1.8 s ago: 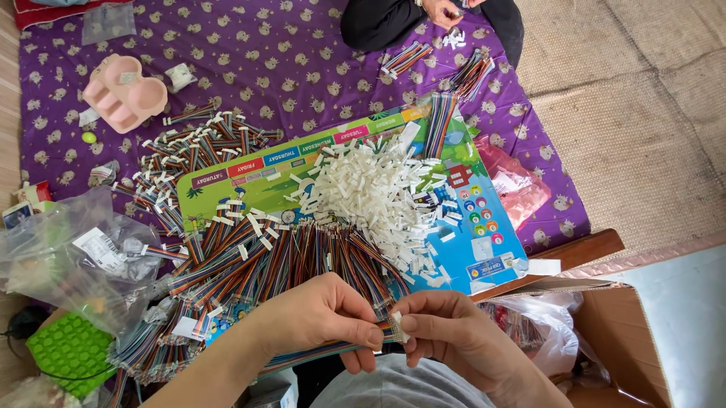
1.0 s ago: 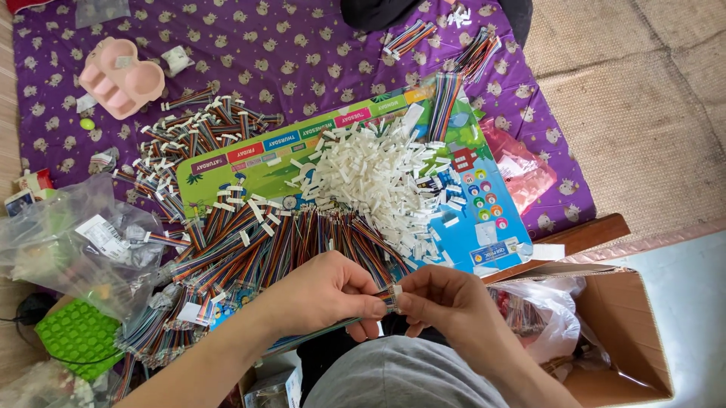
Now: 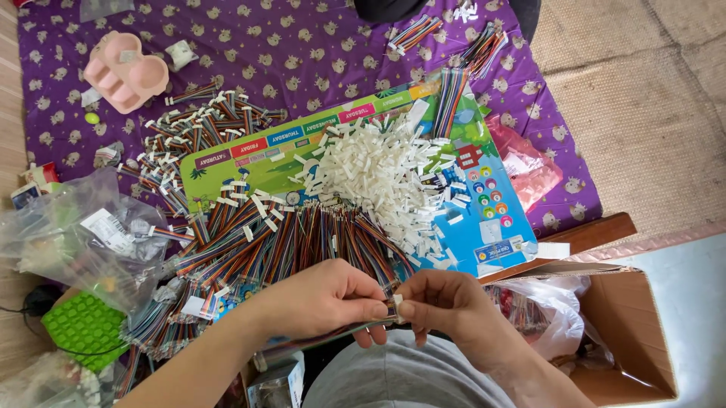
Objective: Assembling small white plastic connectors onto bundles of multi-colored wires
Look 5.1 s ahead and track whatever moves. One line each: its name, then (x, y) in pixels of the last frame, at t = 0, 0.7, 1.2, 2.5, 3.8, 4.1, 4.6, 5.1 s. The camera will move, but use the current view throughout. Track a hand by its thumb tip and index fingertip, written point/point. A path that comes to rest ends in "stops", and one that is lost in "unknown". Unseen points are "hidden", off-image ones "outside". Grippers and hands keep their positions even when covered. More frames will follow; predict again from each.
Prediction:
small white plastic connector: (398, 305) (398, 304) (395, 317) (394, 307) (391, 322) (397, 315) (391, 321) (397, 303)
strip of multi-colored wires: (335, 333) (368, 323) (332, 341) (365, 325) (350, 348) (352, 341) (357, 345) (380, 307)
left hand: (388, 315)/(385, 332) (383, 308)/(371, 330) (377, 323)/(365, 337) (377, 311)/(367, 320) (372, 329)/(361, 338) (384, 323)/(373, 336) (377, 327)/(366, 337) (380, 315)/(368, 339)
right hand: (398, 310)/(398, 309) (399, 305)/(396, 305) (396, 319)/(395, 318) (393, 307)/(388, 309) (390, 323)/(389, 323) (392, 316)/(392, 320) (390, 322)/(389, 324) (396, 303)/(395, 304)

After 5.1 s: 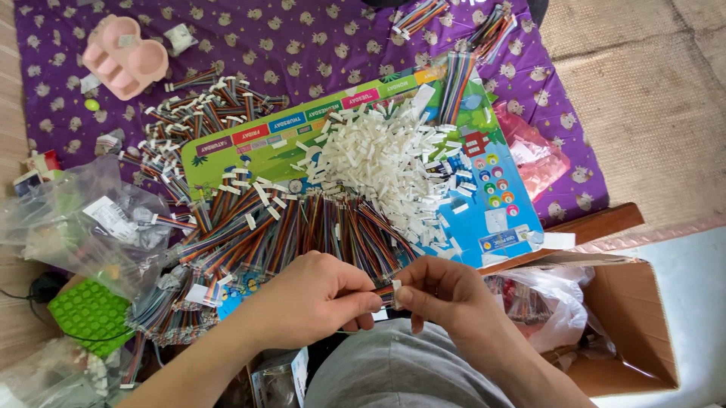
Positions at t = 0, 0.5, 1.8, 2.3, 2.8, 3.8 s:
small white plastic connector: (397, 291) (390, 295) (400, 272) (402, 281) (402, 278) (397, 282)
strip of multi-colored wires: (380, 295) (377, 294) (354, 290) (385, 284) (386, 283) (382, 292)
left hand: (380, 303)/(368, 327) (381, 300)/(366, 319) (382, 296)/(386, 296) (378, 299)/(374, 305) stops
right hand: (396, 291)/(396, 292) (386, 296)/(387, 295) (405, 271)/(399, 268) (405, 280)/(403, 278) (406, 279)/(403, 278) (400, 283)/(399, 282)

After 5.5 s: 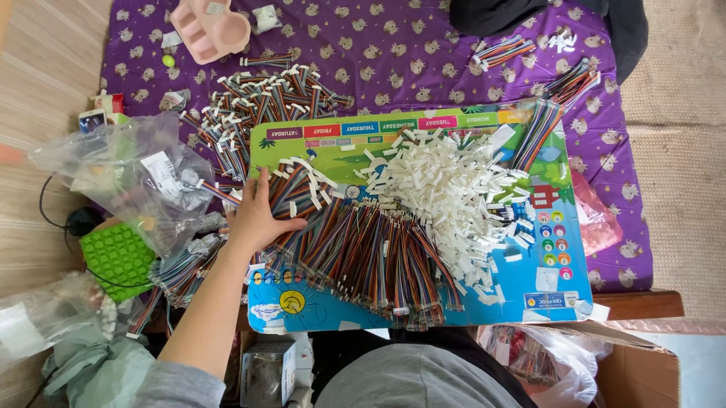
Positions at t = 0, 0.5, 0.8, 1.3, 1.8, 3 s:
bunch of wires with white connectors: (288, 199) (292, 201) (291, 201) (287, 201) (287, 199) (224, 112)
left hand: (307, 220)/(265, 167) (304, 228)/(265, 177) (305, 225)/(266, 179) (316, 237)/(265, 179) (295, 221)/(265, 178) (215, 104)/(167, 88)
right hand: (673, 319)/(668, 305) (357, 217)/(351, 216) (331, 227)/(338, 238) (333, 243)/(336, 236) (353, 260)/(310, 227) (331, 273)/(311, 251)

